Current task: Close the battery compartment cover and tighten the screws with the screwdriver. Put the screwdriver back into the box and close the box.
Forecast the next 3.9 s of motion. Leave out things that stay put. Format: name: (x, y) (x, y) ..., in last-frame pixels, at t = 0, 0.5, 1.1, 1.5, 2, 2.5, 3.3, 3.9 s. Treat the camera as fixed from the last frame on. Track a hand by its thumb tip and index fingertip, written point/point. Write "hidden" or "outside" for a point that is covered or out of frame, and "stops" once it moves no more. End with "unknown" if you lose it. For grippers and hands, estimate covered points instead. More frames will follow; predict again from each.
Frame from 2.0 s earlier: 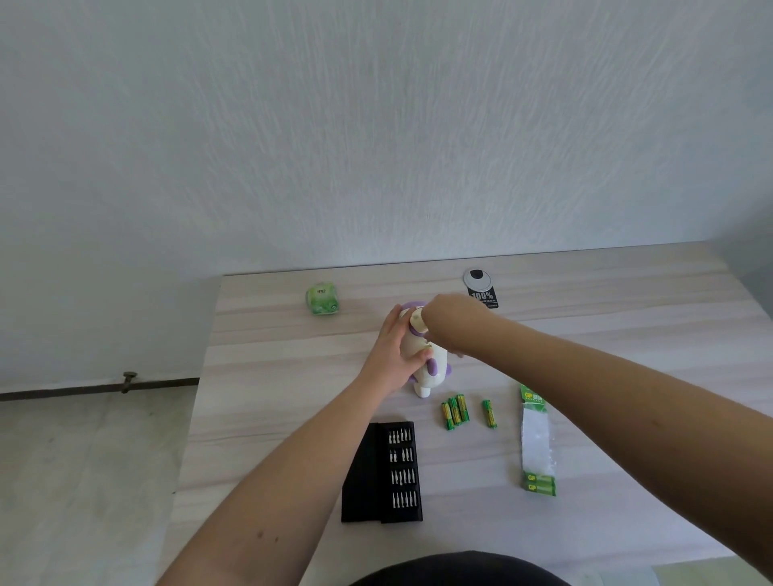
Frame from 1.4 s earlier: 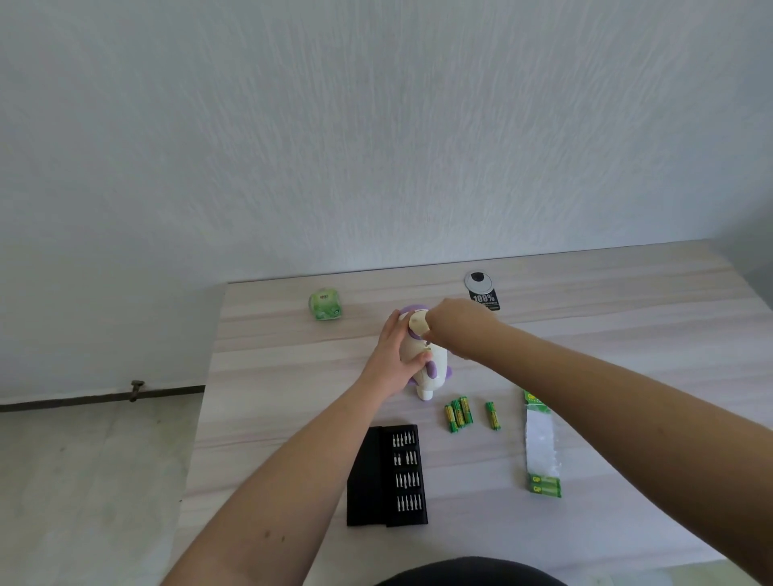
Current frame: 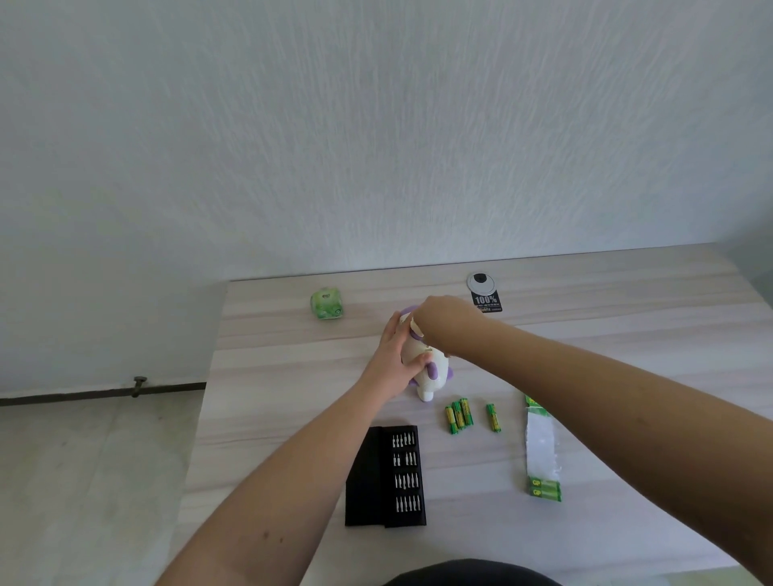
silver screwdriver handle: hidden hidden (452, 346) (453, 385) (430, 421) (406, 433) (413, 442) (368, 487)
small screwdriver bit: hidden hidden (439, 330) (454, 353) (423, 386) (412, 399) (438, 431) (437, 451)
left hand: (431, 353)/(423, 312) (426, 355)/(418, 314) (425, 356)/(412, 314) (388, 326)/(377, 307) (417, 392)/(423, 399) (409, 420)/(410, 409) (430, 440)/(430, 429) (369, 472)/(365, 470)
right hand: (432, 326)/(430, 335) (429, 319)/(445, 329) (465, 356)/(448, 353) (454, 387)/(442, 382) (430, 415)/(425, 408) (433, 418)/(419, 417) (447, 418)/(440, 424) (445, 446)/(437, 449)

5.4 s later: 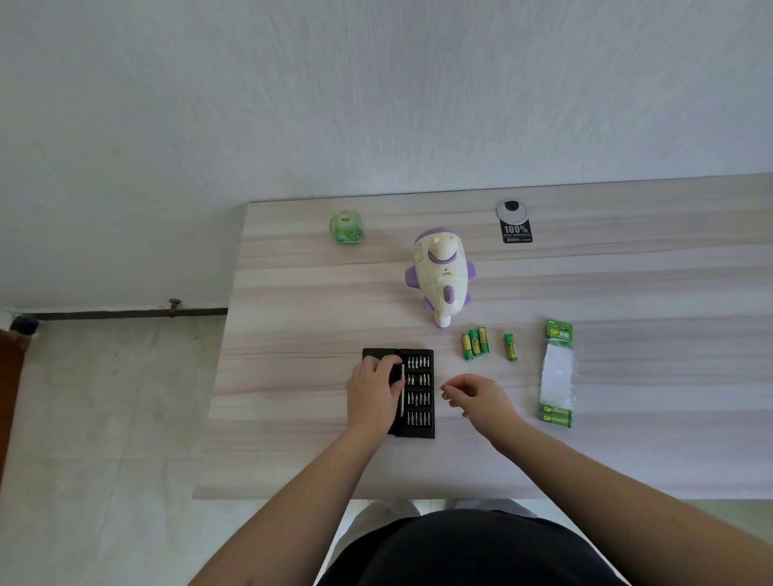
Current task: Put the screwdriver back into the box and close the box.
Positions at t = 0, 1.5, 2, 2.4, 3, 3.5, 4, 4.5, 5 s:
small screwdriver bit: (442, 390) (429, 376) (429, 381) hidden hidden hidden hidden hidden hidden
black screwdriver box sleeve: (379, 387) (379, 387) (379, 387) (379, 387) (379, 387) (379, 387) (379, 387) (368, 376) (375, 382)
left hand: (400, 380)/(398, 362) (412, 414)/(400, 379) (422, 405)/(406, 356) (422, 412)/(409, 356) (421, 410)/(408, 355) (417, 416)/(403, 374) (418, 412)/(403, 366) (418, 411)/(410, 355) (415, 400)/(393, 352)
right hand: (445, 387)/(442, 392) (435, 382)/(427, 373) (433, 381)/(432, 383) (433, 378)/(430, 371) (426, 403)/(425, 398) (424, 424)/(427, 394) (422, 428)/(427, 388) (452, 388)/(447, 370) (451, 381)/(447, 367)

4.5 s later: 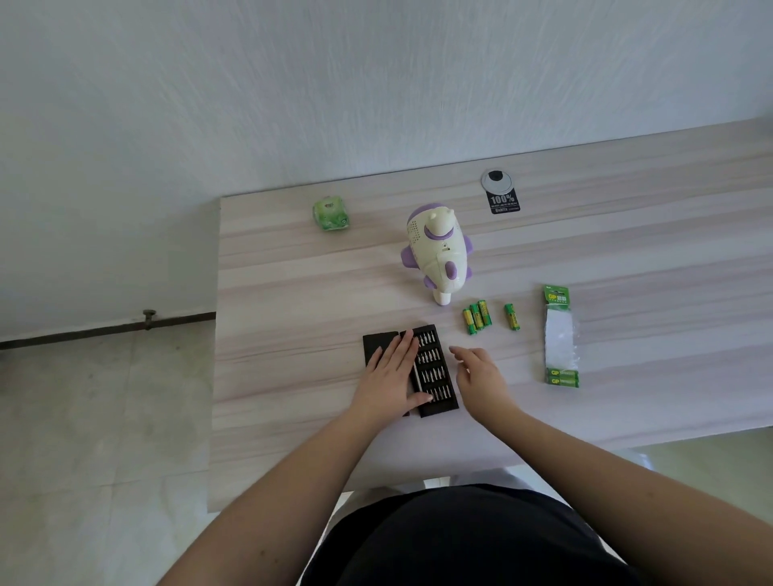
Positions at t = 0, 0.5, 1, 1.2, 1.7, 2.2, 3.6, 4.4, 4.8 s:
silver screwdriver handle: (417, 375) (415, 370) (421, 366) (429, 366) (436, 370) stops
black screwdriver box sleeve: (382, 362) (388, 367) (379, 362) (374, 358) (373, 358) (373, 357) (366, 370) (358, 400) (358, 397)
left hand: (429, 391)/(414, 336) (426, 381)/(396, 336) (406, 384)/(414, 352) (408, 371)/(424, 349) (407, 372)/(432, 354) (404, 373)/(431, 353) (378, 387)/(358, 346) (361, 421)/(362, 376) (362, 417)/(365, 374)
right hand: (461, 364)/(453, 347) (460, 358)/(453, 344) (458, 363)/(459, 347) (463, 374)/(476, 351) (440, 374)/(462, 355) (442, 379)/(461, 357) (475, 377)/(478, 367) stops

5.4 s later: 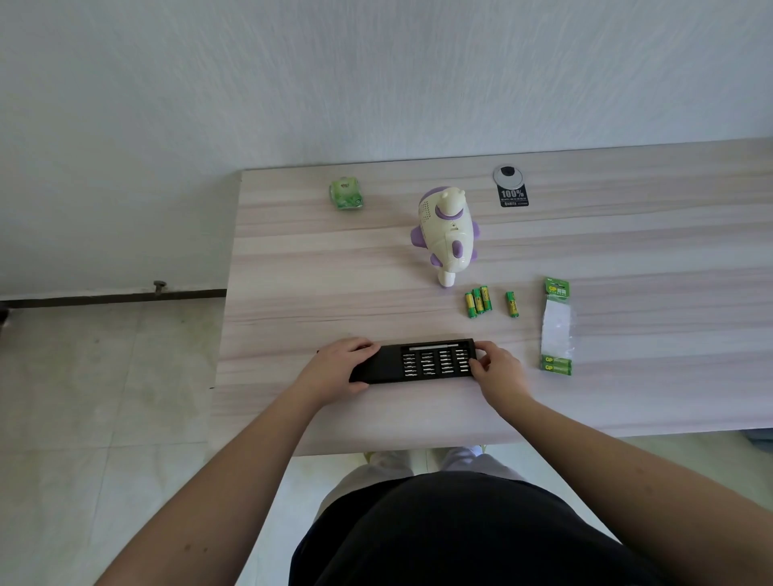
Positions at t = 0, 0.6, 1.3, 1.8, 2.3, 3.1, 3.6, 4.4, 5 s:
black screwdriver bit tray: (435, 360) (434, 360) (437, 359) (445, 360) (442, 360) (445, 360) (451, 359) (460, 359) hidden
black screwdriver box sleeve: (362, 365) (373, 363) (386, 363) (387, 360) (385, 360) (390, 360) (398, 359) (419, 358) (429, 346)
left hand: (365, 381)/(376, 341) (381, 374)/(391, 334) (398, 377)/(406, 337) (354, 343)/(346, 323) (343, 364)/(342, 346) (356, 360)/(347, 343) (363, 358)/(354, 344) (388, 355)/(382, 343) (390, 343)/(381, 332)
right hand: (472, 358)/(472, 346) (473, 358)/(471, 345) (470, 352)/(464, 347) (488, 356)/(477, 346) (482, 372)/(463, 354) (474, 374)/(457, 355) (475, 371)/(457, 351) (473, 374)/(453, 353) (468, 342)/(471, 333)

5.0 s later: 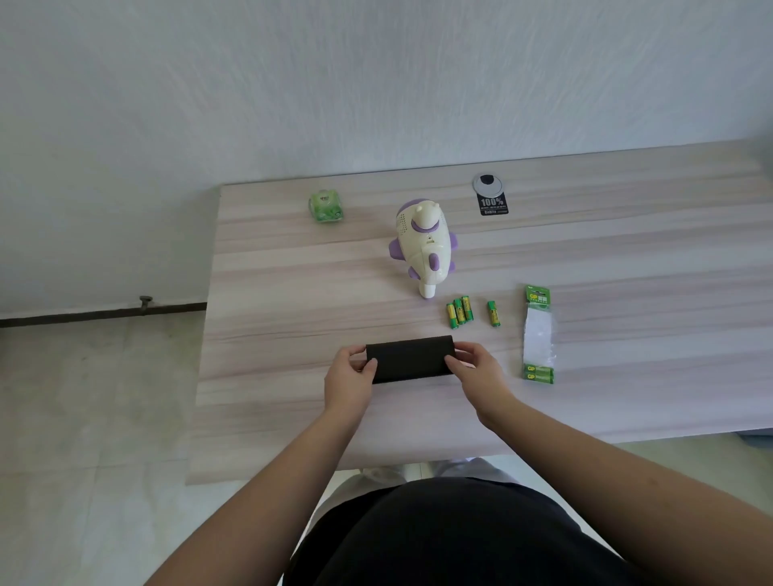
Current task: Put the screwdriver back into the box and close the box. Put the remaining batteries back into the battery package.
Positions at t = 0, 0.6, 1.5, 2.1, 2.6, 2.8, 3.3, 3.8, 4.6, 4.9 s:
black screwdriver box sleeve: (411, 359) (408, 355) (394, 357) stops
green and clear battery package: (537, 333) (537, 333) (537, 333) (537, 333) (537, 333) (539, 333) (540, 330) (540, 295) (547, 296) (526, 296)
left hand: (371, 358)/(362, 346) (370, 362)/(367, 353) (390, 356)/(382, 351) (386, 351)/(368, 350) (510, 355)/(506, 351) (540, 371)/(524, 353) (550, 376)/(527, 347) (547, 334)/(535, 321) (531, 332)/(517, 312) (514, 334)/(508, 319)
right hand: (449, 355)/(453, 345) (429, 348)/(440, 336) (451, 335)/(452, 329) (511, 346)/(503, 342) (579, 335)/(575, 328) (569, 349)/(563, 343) (563, 363)/(555, 347) (571, 322)/(560, 311) (546, 333)/(553, 334) (531, 330)/(537, 329)

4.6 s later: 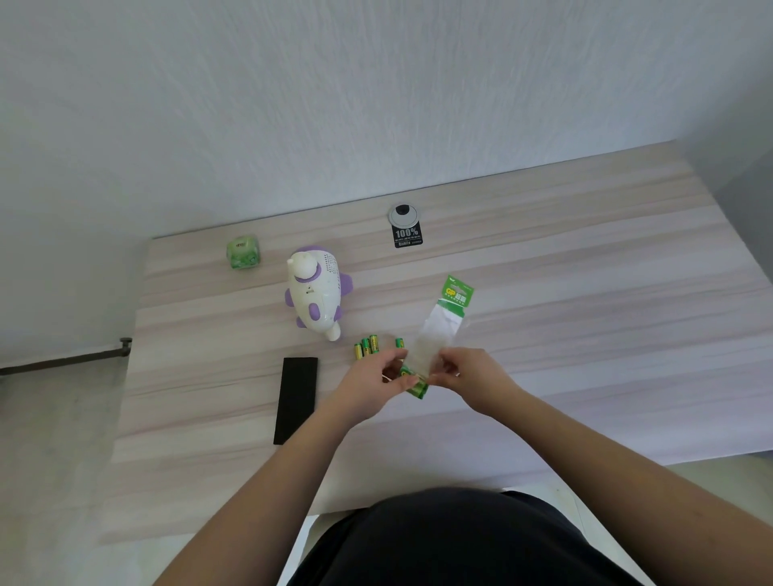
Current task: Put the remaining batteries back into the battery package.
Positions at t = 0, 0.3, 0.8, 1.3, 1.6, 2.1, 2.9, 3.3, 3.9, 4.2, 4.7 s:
green and clear battery package: (436, 336) (411, 338) (361, 328) (346, 320) (330, 304) (306, 259) (287, 239) (300, 251) (309, 257) stops
green and yellow battery: (400, 346) (400, 346) (400, 346) (398, 351) (384, 319) (300, 269) (268, 249) (269, 262) (280, 281) (277, 293) (282, 306)
left hand: (414, 377)/(409, 353) (396, 381)/(393, 365) (357, 374)/(355, 357) (345, 364)/(342, 347) (329, 354)/(330, 341) (285, 321)/(291, 297) (254, 304)/(258, 268) (260, 313)/(267, 267) (271, 307)/(268, 265) (271, 312)/(269, 272) (277, 314)/(271, 274)
right hand: (426, 379)/(436, 378) (410, 376)/(415, 376) (409, 326)/(406, 327) (401, 354)/(403, 343) (377, 328)/(384, 315) (298, 280)/(303, 250) (263, 258)/(274, 234) (261, 273)/(267, 245) (282, 281)/(274, 260) (279, 290)/(274, 274) (284, 290)/(282, 285)

